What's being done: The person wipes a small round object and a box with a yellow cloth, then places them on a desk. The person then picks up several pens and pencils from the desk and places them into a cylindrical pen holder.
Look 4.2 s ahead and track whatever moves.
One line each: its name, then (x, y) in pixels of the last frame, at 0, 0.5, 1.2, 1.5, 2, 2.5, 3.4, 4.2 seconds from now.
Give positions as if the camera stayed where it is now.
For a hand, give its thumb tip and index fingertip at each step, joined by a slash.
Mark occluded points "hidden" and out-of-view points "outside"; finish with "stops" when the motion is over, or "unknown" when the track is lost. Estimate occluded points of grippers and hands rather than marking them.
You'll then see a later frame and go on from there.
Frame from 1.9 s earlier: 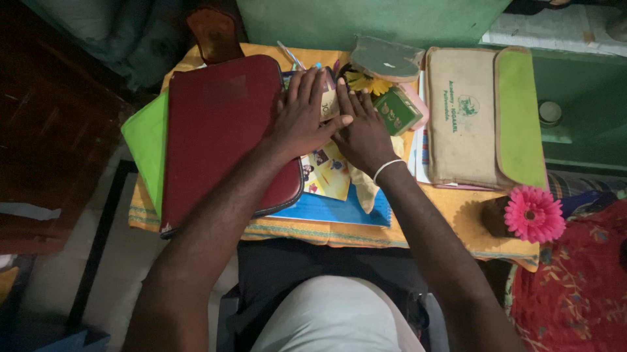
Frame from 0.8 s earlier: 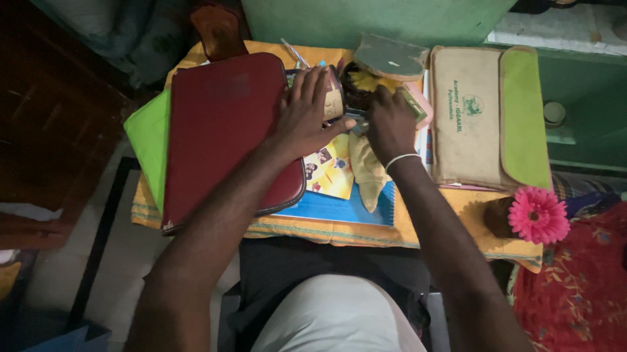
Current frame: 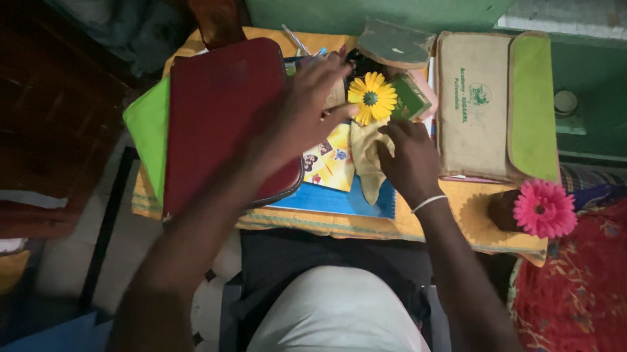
round plastic-wrapped trophy plaque: (395, 44) (382, 46) (420, 46) (402, 119) (362, 115) (370, 106) (403, 154) (389, 175)
yellow cloth: (368, 158) (368, 158) (368, 158) (368, 158) (368, 158) (397, 157) (442, 155) (457, 90)
left hand: (354, 112)/(347, 68) (401, 190)/(399, 163) (380, 172)/(380, 134) (384, 148)/(354, 86) (331, 114)/(334, 107) (337, 101)/(369, 104) (377, 133)/(389, 137) (379, 166)/(401, 169)
right hand: (379, 144)/(382, 129) (387, 70)/(395, 43) (460, 72)/(455, 64) (449, 118)/(464, 95) (404, 154)/(405, 138) (393, 165)/(395, 158) (434, 141)/(453, 144) (444, 92)/(450, 78)

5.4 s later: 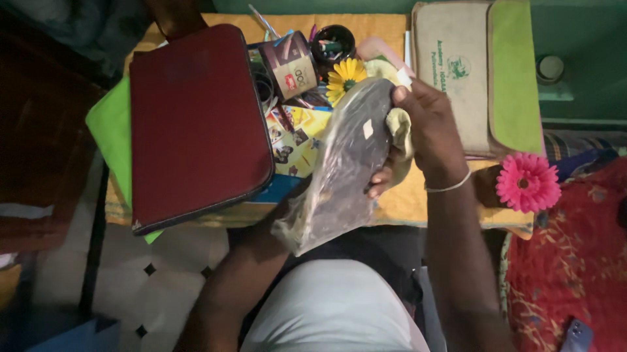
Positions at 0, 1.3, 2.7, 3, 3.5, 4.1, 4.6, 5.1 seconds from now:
round plastic-wrapped trophy plaque: (343, 161) (348, 85) (347, 149) (345, 148) (357, 150) (353, 149) (352, 141) (364, 104)
yellow cloth: (398, 117) (412, 108) (360, 89) (362, 95) (384, 67) (389, 53) (360, 60) (406, 64)
left hand: (340, 154)/(378, 157) (311, 107)/(329, 112) (351, 106)/(385, 97) (344, 108)/(372, 97) (361, 123)/(385, 108) (351, 132)/(380, 123) (352, 91)/(377, 85) (322, 76)/(336, 83)
right hand: (394, 90)/(381, 92) (374, 138)/(374, 112) (369, 109)/(383, 87) (365, 106)/(378, 81) (377, 85)/(389, 68) (393, 67)/(404, 46) (373, 55)/(375, 36) (416, 104)/(422, 83)

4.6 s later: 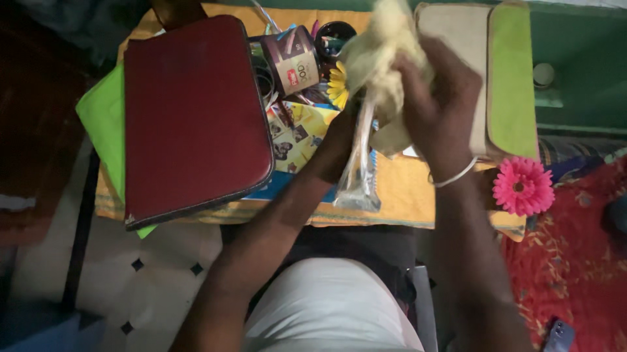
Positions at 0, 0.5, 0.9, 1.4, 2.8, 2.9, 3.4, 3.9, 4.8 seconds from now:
round plastic-wrapped trophy plaque: (361, 142) (383, 88) (367, 82) (380, 89) (374, 105) (360, 119) (378, 89) (380, 88) (434, 1)
yellow cloth: (382, 64) (425, 70) (413, 92) (426, 120) (405, 19) (384, 45) (431, 47) outside (492, 43)
left hand: (363, 92)/(387, 87) (335, 75)/(346, 83) (326, 90)/(321, 86) (358, 127)/(342, 105) (353, 126)/(346, 125) (354, 125)/(345, 120) (349, 125)/(338, 115) (364, 122)/(356, 118) (364, 78)/(340, 43)
right hand: (396, 59)/(399, 40) (433, 109)/(439, 88) (376, 125)/(413, 88) (402, 138)/(408, 108) (388, 83)/(393, 44) (360, 106)/(362, 73) (398, 77)/(427, 41) (401, 50)/(429, 14) (447, 50)/(474, 23)

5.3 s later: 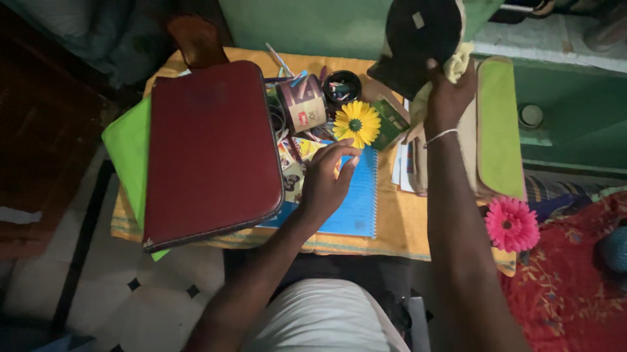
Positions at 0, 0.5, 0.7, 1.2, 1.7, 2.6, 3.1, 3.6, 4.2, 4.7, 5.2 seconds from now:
round plastic-wrapped trophy plaque: (419, 41) (395, 42) (386, 42) (391, 51) stops
yellow cloth: (456, 65) (426, 65) (409, 75) (429, 64) (452, 91) (413, 127) (372, 119) (388, 116) (397, 124) (394, 112) (395, 178)
yellow artificial flower: (356, 125) (356, 125) (356, 125) (356, 125) (356, 125) (382, 131) (360, 141) (354, 143) (347, 143) hidden hidden
maroon cylindrical pen holder: (302, 104) (302, 104) (302, 104) (302, 104) (302, 104) (302, 104) (302, 104) (302, 104) (306, 102) (356, 125) (377, 142)
left hand: (354, 159)/(355, 151) (353, 166)/(354, 160) (355, 169)/(356, 163) (358, 173)/(359, 165) (367, 162)/(366, 142) (368, 135)/(371, 123) (357, 132)/(367, 134) (351, 139)/(344, 115) (329, 114)/(302, 77) (375, 154)/(348, 106) (377, 179)/(349, 110)
right hand: (429, 62)/(447, 49) (408, 61)/(420, 45) (393, 69)/(402, 56) (412, 80)/(422, 59) (438, 102)/(452, 89) (410, 132)/(410, 118) (368, 139)/(377, 119) (388, 136)/(404, 114) (392, 140)/(410, 120) (390, 140)/(394, 116) (417, 117)/(395, 108)

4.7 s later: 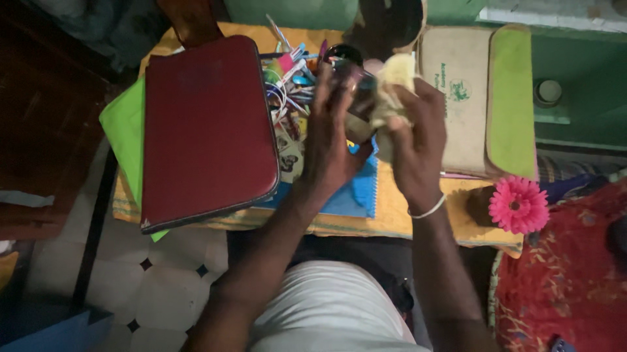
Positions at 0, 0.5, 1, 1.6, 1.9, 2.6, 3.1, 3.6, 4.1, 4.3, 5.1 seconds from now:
yellow cloth: (394, 88) (396, 160) (362, 99) (391, 116) (388, 100) (403, 129) (395, 96) (388, 98) (382, 101) (385, 102) (354, 104)
maroon cylindrical pen holder: (353, 103) (375, 122) (340, 127) (353, 117) (353, 109) (370, 121) (356, 104) (352, 108) (346, 110) (351, 108) (336, 140)
left hand: (375, 135)/(344, 82) (376, 161)/(345, 86) (318, 99)/(340, 88) (326, 116)/(346, 97) (332, 111)/(341, 96) (339, 123)/(363, 102) (365, 128)/(360, 94) (359, 132)/(349, 100) (356, 128)/(347, 99) (353, 126)/(344, 98) (339, 118)/(326, 97)
right hand: (389, 119)/(394, 93) (420, 94)/(397, 86) (351, 132)/(356, 104) (399, 105)/(389, 86) (374, 126)/(388, 93) (422, 105)/(405, 84) (379, 117)/(397, 85) (375, 127)/(390, 92) (371, 129)/(383, 97) (373, 127)/(385, 93) (342, 141)/(347, 112)

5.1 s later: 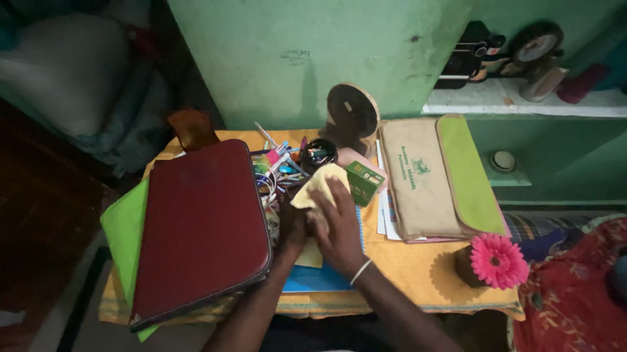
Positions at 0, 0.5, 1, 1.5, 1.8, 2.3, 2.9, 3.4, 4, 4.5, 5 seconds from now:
yellow cloth: (320, 186) (350, 149) (344, 150) (350, 157) (345, 153) (348, 164) (352, 160) (342, 161) (334, 188) (334, 160) (350, 152)
maroon cylindrical pen holder: (312, 217) (317, 158) (316, 155) (322, 155) (320, 150) (318, 163) (325, 170) (307, 161) (319, 166) (306, 158) (321, 157)
left hand: (312, 198)/(301, 183) (322, 170)/(305, 147) (313, 159)/(308, 140) (294, 153)/(298, 141) (326, 174)/(305, 139) (292, 170)/(308, 154) (308, 181)/(311, 150) (267, 161)/(290, 144) (314, 184)/(306, 149) (304, 176)/(289, 145) (277, 178)/(290, 151)
right hand: (315, 217)/(316, 192) (349, 153)/(344, 141) (339, 154)/(344, 135) (349, 159)/(354, 140) (333, 170)/(345, 145) (348, 167)/(347, 147) (356, 160)/(349, 144) (328, 174)/(338, 147) (348, 163)/(342, 146) (337, 171)/(338, 149) (352, 162)/(356, 141)

